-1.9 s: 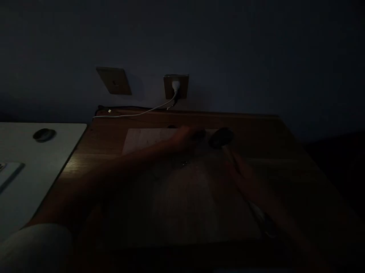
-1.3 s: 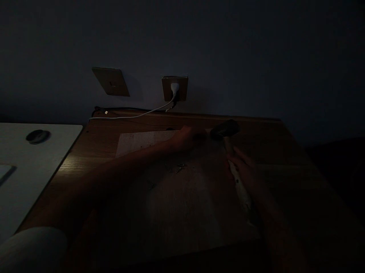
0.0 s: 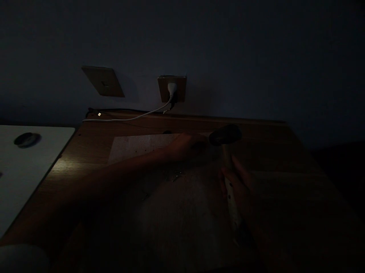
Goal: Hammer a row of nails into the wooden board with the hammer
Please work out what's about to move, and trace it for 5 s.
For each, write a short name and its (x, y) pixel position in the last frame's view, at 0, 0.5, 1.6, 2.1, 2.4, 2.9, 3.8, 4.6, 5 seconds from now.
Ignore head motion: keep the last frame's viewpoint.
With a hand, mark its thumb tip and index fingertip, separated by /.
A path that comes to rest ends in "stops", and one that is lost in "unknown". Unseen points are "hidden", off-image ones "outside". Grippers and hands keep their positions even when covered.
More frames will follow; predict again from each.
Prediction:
hammer with black head: (228, 168) (235, 170) (222, 178) (223, 177) (225, 177) (225, 178) (226, 178) (223, 172) (215, 173)
small metal nail: hidden (208, 137) (203, 141) (202, 145) (202, 148) (202, 148) (202, 148) (202, 148) hidden
left hand: (200, 148)/(206, 148) (199, 148)/(206, 139) (199, 149)/(207, 138) (198, 149)/(206, 139) (167, 175)/(167, 171) (160, 178)/(165, 176) (179, 152)/(185, 151) (186, 150)/(193, 148) (186, 150)/(194, 144)
right hand: (220, 163)/(219, 156) (226, 166)/(226, 155) (213, 174)/(218, 161) (215, 174)/(220, 160) (217, 172)/(221, 158) (216, 172)/(219, 159) (217, 172)/(221, 158) (212, 167)/(217, 154) (208, 173)/(210, 159)

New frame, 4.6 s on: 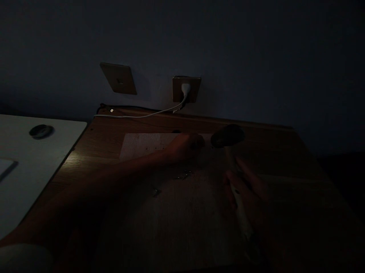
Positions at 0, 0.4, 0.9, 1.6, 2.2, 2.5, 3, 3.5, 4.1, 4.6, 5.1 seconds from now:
hammer with black head: (234, 173) (225, 174) (223, 174) (221, 176) (221, 176) (223, 177) (224, 177) (224, 177) (223, 177) (222, 178) (220, 173)
left hand: (195, 149)/(202, 148) (195, 150)/(203, 144) (197, 150)/(205, 141) (194, 147)/(205, 138) (193, 150)/(200, 140) (182, 172)/(186, 169) (181, 171)/(186, 175) (185, 147)/(188, 150) (190, 146)/(190, 151) (188, 149)/(189, 150) (189, 150)/(193, 144)
right hand: (224, 168)/(227, 156) (219, 173)/(220, 160) (218, 175)/(220, 160) (216, 176)/(216, 161) (216, 177)/(219, 161) (217, 176)/(217, 161) (218, 176)/(219, 161) (219, 177)/(221, 161) (218, 177)/(219, 162) (216, 177)/(218, 161) (213, 172)/(212, 157)

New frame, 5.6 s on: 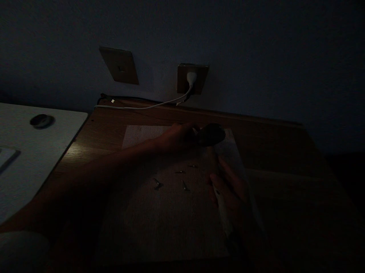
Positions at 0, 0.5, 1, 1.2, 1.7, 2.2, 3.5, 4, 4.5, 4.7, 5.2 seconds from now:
hammer with black head: (216, 170) (217, 170) (218, 171) (218, 171) (220, 170) (221, 171) (206, 168) (203, 169) (201, 170) (200, 170) (206, 169)
small metal nail: (195, 132) (196, 131) (196, 132) (196, 142) stops
small metal nail: (193, 166) (193, 166) (193, 166) (193, 166) hidden hidden (184, 132) (184, 131) (184, 130) (184, 131) (184, 142)
left hand: (194, 144)/(200, 132) (193, 145)/(199, 133) (193, 146)/(199, 133) (191, 144)/(195, 134) (191, 166)/(193, 169) (181, 139)/(187, 140) (182, 143)/(189, 132) (181, 143)/(190, 130) (181, 143)/(190, 130) (182, 143)/(190, 130) (175, 173)/(182, 171)

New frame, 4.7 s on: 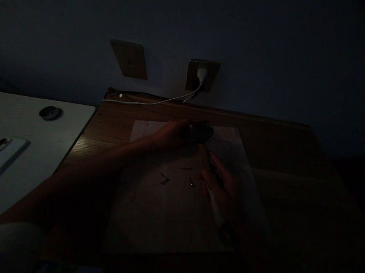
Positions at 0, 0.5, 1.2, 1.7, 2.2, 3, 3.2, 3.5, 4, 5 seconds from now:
hammer with black head: (207, 167) (212, 166) (215, 166) (214, 166) (209, 163) (200, 165) (199, 165) (199, 165) (203, 165) (211, 163)
small metal nail: (191, 128) (191, 138) stops
small metal nail: (186, 168) hidden hidden hidden (185, 128) (182, 126) (182, 126) (183, 126) (180, 137) (180, 137)
left hand: (188, 140)/(197, 127) (181, 169)/(188, 167) (177, 137)/(183, 142) (180, 139)/(182, 139) (178, 140)/(184, 134) (180, 140)/(190, 125) (179, 140)/(189, 125) (178, 140)/(189, 125) (191, 182)/(195, 187) (170, 138)/(174, 138)
right hand: (202, 169)/(204, 152) (206, 167)/(209, 151) (208, 166)/(210, 151) (208, 167)/(209, 151) (202, 162)/(201, 147) (193, 166)/(194, 150) stops

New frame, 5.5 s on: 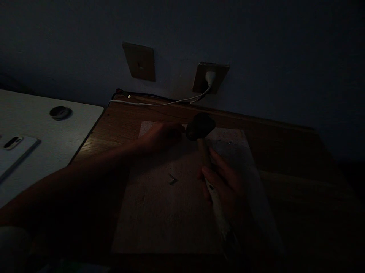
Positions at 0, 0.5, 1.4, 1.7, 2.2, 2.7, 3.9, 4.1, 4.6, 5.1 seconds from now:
hammer with black head: (206, 164) (199, 165) (202, 165) (208, 164) (206, 166) (206, 165) (187, 166) (187, 166) (202, 163) (200, 165)
small metal nail: (184, 128) (180, 129) (180, 138) stops
left hand: (177, 139)/(183, 136) (178, 140)/(186, 130) (172, 145)/(175, 140) (171, 177)/(182, 178) (169, 141)/(176, 141) (170, 138)/(172, 136) (171, 139)/(177, 125) (170, 140)/(178, 125) (171, 171)/(171, 163) (164, 157)/(165, 158)
right hand: (201, 166)/(201, 147) (193, 166)/(194, 149) (197, 166)/(201, 150) (202, 165)/(204, 150) (202, 166)/(203, 151) (199, 166)/(200, 153) (181, 167)/(184, 148) (181, 168)/(184, 149) (195, 163)/(201, 145) (194, 164)/(198, 147)

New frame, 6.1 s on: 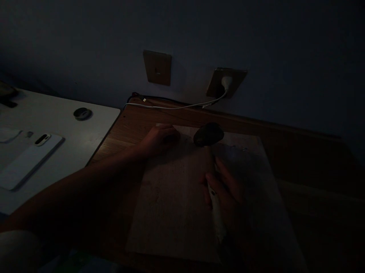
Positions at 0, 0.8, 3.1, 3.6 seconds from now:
hammer with black head: (210, 170) (193, 166) (347, 234) (347, 234)
wooden board: (209, 186) (209, 186) (318, 211) (287, 207)
small metal nail: hidden (173, 129) (294, 158) (294, 158)
left hand: (176, 140)/(177, 140) (172, 141)/(178, 129) (271, 234)/(278, 214) (216, 201)/(230, 196)
right hand: (206, 170)/(208, 154) (186, 165)/(189, 148) outside unknown

